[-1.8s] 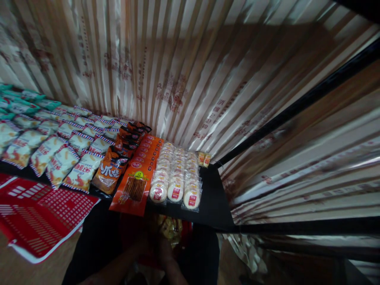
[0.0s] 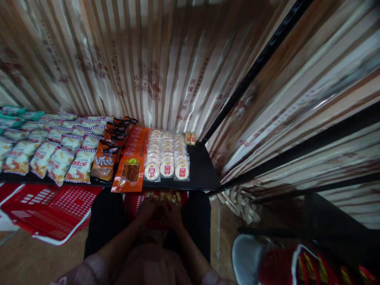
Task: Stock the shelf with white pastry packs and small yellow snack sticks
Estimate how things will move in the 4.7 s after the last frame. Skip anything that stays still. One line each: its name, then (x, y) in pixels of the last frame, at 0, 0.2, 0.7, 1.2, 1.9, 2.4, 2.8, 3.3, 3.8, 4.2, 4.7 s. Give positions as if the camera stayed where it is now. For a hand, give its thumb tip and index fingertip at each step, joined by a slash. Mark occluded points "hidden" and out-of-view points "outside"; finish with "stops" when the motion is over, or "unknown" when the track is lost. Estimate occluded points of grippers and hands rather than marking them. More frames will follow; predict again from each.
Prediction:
small yellow snack stick pack: hidden hidden (169, 202) (174, 201) (181, 196) (190, 192) (196, 185) (201, 180) (205, 174) (206, 168) (205, 163)
left hand: (153, 201)/(157, 202) (155, 199)/(158, 200) (161, 197)/(164, 203) (168, 194)/(170, 196) (182, 198)/(181, 187) (188, 190)/(190, 179) (193, 183)/(197, 173) (197, 177)/(202, 168) (203, 173)/(207, 166) (205, 169)/(206, 162) (205, 165)/(205, 159)
right hand: (165, 203)/(162, 202) (168, 201)/(165, 202) (175, 196)/(172, 202) (181, 194)/(178, 201) (189, 195)/(185, 200) (199, 193)/(193, 192) (202, 191)/(199, 187) (201, 187)/(203, 180) (203, 180)/(204, 175) (204, 176)/(204, 172) (202, 172)/(204, 167)

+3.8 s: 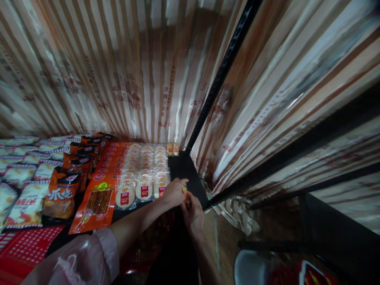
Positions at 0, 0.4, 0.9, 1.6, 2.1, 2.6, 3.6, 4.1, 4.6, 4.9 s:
small yellow snack stick pack: (185, 192) (187, 184) (187, 177) (186, 164) (186, 158) (185, 152) (182, 148) stops
left hand: (182, 191)/(188, 180) (185, 185)/(187, 175) (186, 180)/(186, 172) (186, 169)/(183, 162) (186, 163)/(186, 159) (180, 158)/(180, 152) (178, 157)/(180, 154) (178, 158)/(180, 154) (181, 158)/(182, 155) (183, 160)/(186, 157)
right hand: (183, 199)/(186, 192) (185, 193)/(186, 187) (184, 188)/(187, 181) (187, 174)/(187, 167) (186, 165)/(188, 160) (184, 157)/(187, 154) (183, 153)/(184, 149) (183, 154)/(183, 149) (183, 155)/(184, 150) (184, 159)/(183, 153)

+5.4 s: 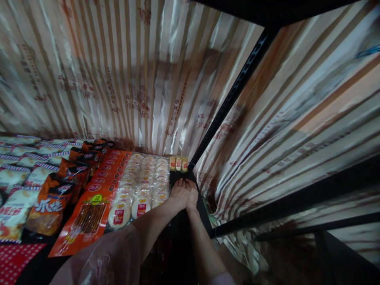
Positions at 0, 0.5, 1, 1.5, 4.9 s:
left hand: (186, 190)/(187, 187) (186, 211)/(188, 203) (181, 232)/(187, 224) (162, 281)/(170, 259) (124, 268)/(126, 262)
right hand: (187, 186)/(184, 181) (187, 204)/(183, 195) (182, 225)/(178, 213) (164, 254)/(158, 245) (131, 265)/(125, 261)

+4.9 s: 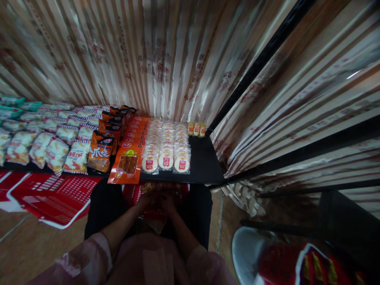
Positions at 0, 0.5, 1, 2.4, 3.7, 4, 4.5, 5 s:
small yellow snack stick pack: hidden hidden hidden (164, 199) (194, 183) (201, 178) (207, 170) (207, 164)
left hand: (156, 199)/(157, 196) (154, 205)/(157, 197) (157, 204)/(159, 198) (163, 203)/(163, 198) unknown
right hand: (161, 198)/(156, 196) (162, 199)/(159, 194) (162, 198)/(161, 193) (169, 197)/(169, 190) (200, 185)/(199, 179) (205, 181)/(204, 176) (209, 174)/(208, 169) (208, 170)/(210, 162)

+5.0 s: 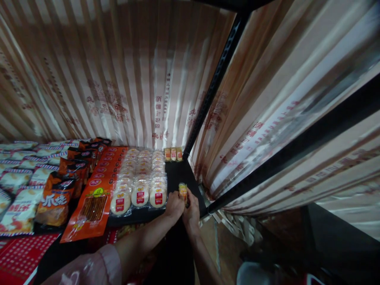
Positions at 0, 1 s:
small yellow snack stick pack: (183, 192) (183, 179)
left hand: (179, 196)/(181, 197) (182, 182)/(183, 184)
right hand: (184, 199)/(186, 189) (185, 186)/(185, 179)

